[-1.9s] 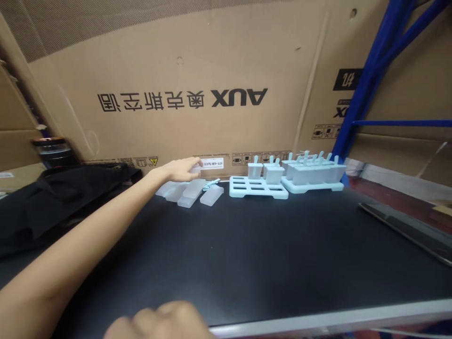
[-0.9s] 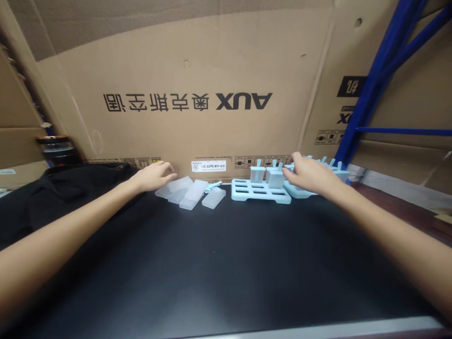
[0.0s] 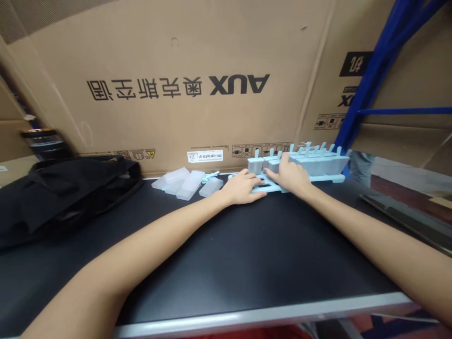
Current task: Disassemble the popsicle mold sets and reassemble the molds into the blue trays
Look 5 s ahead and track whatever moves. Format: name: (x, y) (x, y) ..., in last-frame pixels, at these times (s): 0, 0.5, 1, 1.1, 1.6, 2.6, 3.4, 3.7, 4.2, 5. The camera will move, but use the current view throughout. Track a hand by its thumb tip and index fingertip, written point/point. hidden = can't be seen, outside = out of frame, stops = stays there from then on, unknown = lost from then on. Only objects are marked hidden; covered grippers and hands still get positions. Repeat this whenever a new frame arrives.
translucent popsicle mold cup: (273, 170) (274, 165) (241, 213) (242, 213) (244, 208) hidden hidden hidden hidden (211, 178)
light blue popsicle stick: (280, 154) (283, 151) (222, 214) (226, 213) (222, 208) (210, 205) (217, 163) (200, 170) hidden hidden
light blue slotted mold lid: (275, 161) (279, 157) (235, 212) (235, 212) (235, 207) (222, 196) (234, 202) (234, 198) (202, 169) hidden
left hand: (266, 194)/(263, 184) (266, 193)/(261, 180) (232, 220)/(229, 205) (232, 216)/(228, 213) (229, 210)/(225, 210) (214, 206)/(210, 205) (206, 163)/(208, 163) (197, 159)/(199, 158) (214, 199)/(211, 198) (214, 199)/(211, 200)
right hand: (265, 169)/(281, 160) (267, 164)/(279, 154) (239, 216)/(236, 208) (238, 217)/(237, 209) (233, 216)/(240, 204) (242, 203)/(231, 196) (245, 207)/(245, 209) (244, 203)/(245, 205) (205, 165)/(205, 164) (210, 170)/(207, 170)

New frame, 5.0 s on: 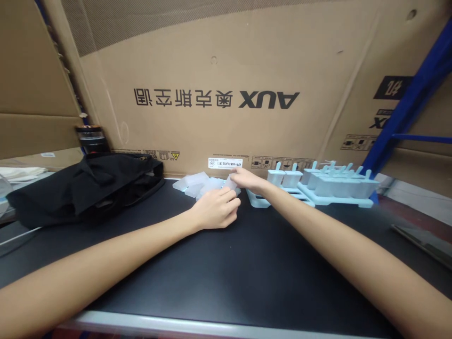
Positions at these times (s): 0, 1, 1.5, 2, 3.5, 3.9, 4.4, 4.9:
translucent popsicle mold cup: (291, 180) (291, 180) (292, 180) (292, 180) (307, 171) (283, 180) (264, 227) (260, 225)
light blue popsicle stick with lid: (294, 170) (294, 170) (295, 170) (296, 170) (312, 161) (278, 171) (254, 223) (252, 224)
left hand: (235, 207)/(231, 208) (277, 186)/(271, 177) (282, 196)/(279, 193) (283, 196)/(278, 193) (285, 197)/(279, 194) (279, 207)/(270, 194) (254, 223)/(251, 222) (252, 224)/(251, 221)
right hand: (231, 178)/(227, 178) (298, 177)/(302, 173) (285, 181)/(295, 174) (286, 179)/(296, 175) (296, 170)/(312, 163) (284, 190)/(275, 177) (255, 236)/(251, 224) (252, 236)/(247, 217)

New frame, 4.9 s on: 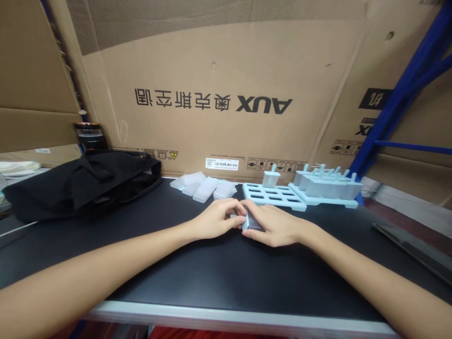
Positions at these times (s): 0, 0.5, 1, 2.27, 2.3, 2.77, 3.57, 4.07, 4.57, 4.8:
translucent popsicle mold cup: (253, 220) (254, 214) (256, 213) (255, 218) (255, 219) (255, 218) (258, 207) (247, 218) (182, 173) (191, 174)
light blue popsicle stick with lid: (245, 219) (242, 210) (223, 169) (232, 181) (232, 181) hidden hidden hidden hidden hidden
left hand: (246, 220)/(245, 218) (241, 215)/(239, 212) (219, 169)/(216, 167) (226, 175)/(229, 176) (225, 176)/(228, 177) (235, 182)/(237, 185) (247, 183)/(241, 186) (240, 214)/(232, 208) (180, 166)/(176, 167) (187, 169)/(181, 171)
right hand: (245, 232)/(241, 214) (244, 225)/(242, 202) (245, 223)/(242, 201) (245, 228)/(245, 216) (245, 228)/(245, 217) (245, 227)/(244, 214) (251, 206)/(249, 193) (247, 196)/(244, 198) (245, 204)/(243, 201) (249, 203)/(246, 199)

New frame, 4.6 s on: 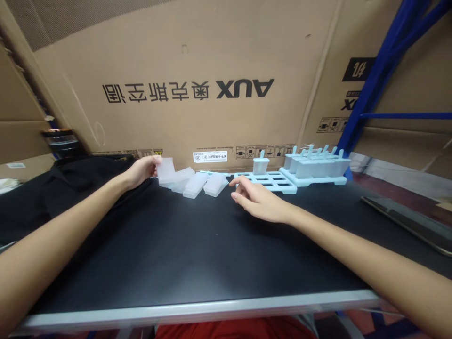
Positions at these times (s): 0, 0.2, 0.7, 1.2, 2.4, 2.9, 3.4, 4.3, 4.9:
translucent popsicle mold cup: (166, 170) (176, 170) (168, 192) stops
left hand: (163, 163)/(159, 165) (171, 166)/(165, 169) (160, 193)/(156, 193) (161, 183)/(161, 178) (179, 181)/(180, 166) (262, 196)/(258, 179) (267, 198)/(262, 187) (269, 183)/(248, 178) (267, 174)/(251, 181)
right hand: (232, 194)/(231, 191) (236, 192)/(234, 189) (258, 174)/(258, 173) (272, 173)/(269, 170) (262, 163)/(271, 155) (254, 168)/(271, 160) (254, 172)/(268, 170) stops

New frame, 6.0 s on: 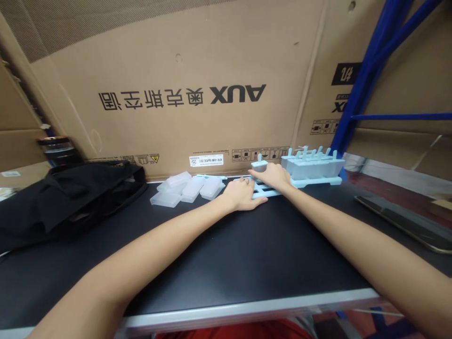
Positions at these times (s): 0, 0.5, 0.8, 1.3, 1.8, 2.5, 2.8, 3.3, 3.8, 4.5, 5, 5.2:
translucent popsicle mold cup: (258, 170) (259, 170) (260, 170) (260, 170) (259, 170) (259, 171) (263, 168) (261, 171) (235, 211) (237, 210) hidden hidden
light blue popsicle stick: (259, 157) (261, 158) (260, 157) (261, 158) (260, 157) (260, 158) (272, 150) (262, 152) hidden hidden hidden hidden
light blue slotted mold lid: (259, 163) (260, 164) (260, 164) (260, 163) (260, 163) (260, 164) (267, 157) (262, 157) (234, 193) (231, 198) stops
left hand: (268, 198)/(254, 185) (267, 198)/(253, 185) (267, 198)/(253, 184) (267, 198)/(254, 185) (266, 199)/(253, 184) (265, 199)/(254, 183) (265, 198)/(254, 183) (264, 195)/(254, 182) (238, 207)/(240, 184) (230, 197)/(234, 167) (226, 198)/(236, 175) (225, 197)/(234, 173)
right hand: (249, 171)/(265, 172) (250, 170)/(265, 172) (250, 170)/(265, 171) (251, 171)/(266, 173) (249, 170)/(263, 172) (255, 177)/(259, 177) (258, 170)/(264, 172) (258, 171)/(263, 171) (233, 213)/(240, 208) (223, 210)/(225, 207) (224, 207)/(218, 205) (224, 204)/(222, 206)

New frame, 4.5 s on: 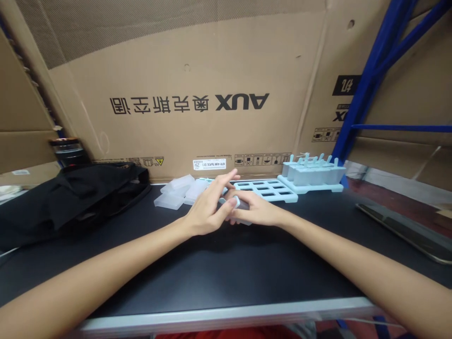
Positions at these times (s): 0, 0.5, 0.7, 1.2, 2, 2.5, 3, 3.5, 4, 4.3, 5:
translucent popsicle mold cup: (240, 214) hidden hidden hidden hidden hidden (250, 218) (237, 215) (224, 209) (221, 211) (190, 210)
light blue popsicle stick: hidden hidden hidden hidden hidden hidden hidden (244, 181) (272, 258) hidden hidden
light blue slotted mold lid: (234, 202) (234, 204) (234, 203) hidden hidden hidden (234, 200) (228, 201) (231, 206) (228, 210) (208, 222)
left hand: (234, 201)/(238, 172) (229, 202)/(240, 180) (229, 201)/(238, 177) (220, 178)/(240, 182) (230, 188)/(242, 189) (230, 188)/(245, 200) (245, 212)/(248, 195) (239, 210)/(226, 203) (241, 213)/(229, 202) (237, 217)/(232, 205) (196, 216)/(194, 212)
right hand: (227, 213)/(228, 211) (227, 210)/(222, 208) (227, 207)/(225, 210) (226, 207)/(227, 208) (231, 208)/(232, 213) (225, 215)/(229, 220) (230, 185)/(233, 196) (249, 169)/(253, 179) (256, 228)/(244, 227) unknown

